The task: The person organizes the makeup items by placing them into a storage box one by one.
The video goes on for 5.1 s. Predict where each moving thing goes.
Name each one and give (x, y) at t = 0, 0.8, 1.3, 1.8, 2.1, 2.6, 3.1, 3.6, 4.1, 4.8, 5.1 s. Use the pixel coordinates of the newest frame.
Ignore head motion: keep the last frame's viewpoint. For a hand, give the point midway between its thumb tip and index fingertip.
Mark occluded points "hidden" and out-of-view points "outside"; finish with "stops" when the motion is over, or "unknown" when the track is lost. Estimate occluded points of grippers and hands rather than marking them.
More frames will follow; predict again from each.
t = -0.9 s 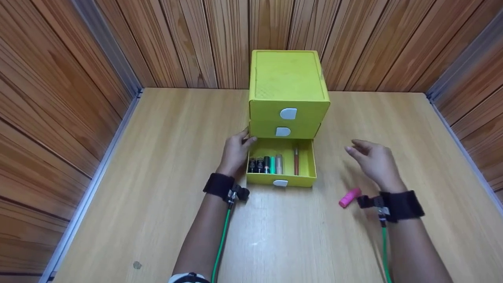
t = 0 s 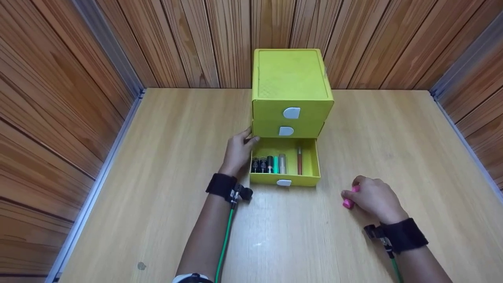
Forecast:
pink lip balm tube: (351, 197) (336, 163) (301, 154) (291, 160) (292, 162) (292, 165) (292, 165) (290, 166) (295, 165) stops
left hand: (258, 131) (258, 132) (258, 132) (258, 132) (258, 132) (258, 132) (258, 132) (258, 132) (259, 134) (256, 159) (254, 178)
right hand: (352, 191) (337, 155) (302, 148) (294, 154) (295, 160) (294, 169) (294, 170) (292, 164) (301, 159) (322, 174) (322, 182)

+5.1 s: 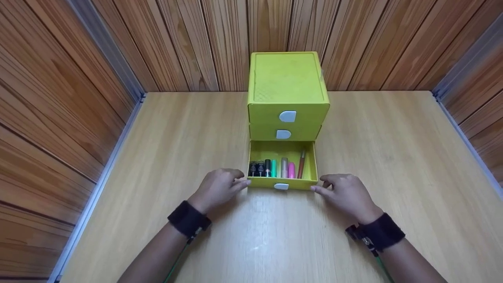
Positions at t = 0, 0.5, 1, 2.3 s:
yellow-green drawer with white handle: (282, 169) (283, 169) (283, 164) (282, 148)
left hand: (251, 181) (250, 186) (251, 179) (255, 152)
right hand: (319, 185) (320, 188) (320, 181) (316, 152)

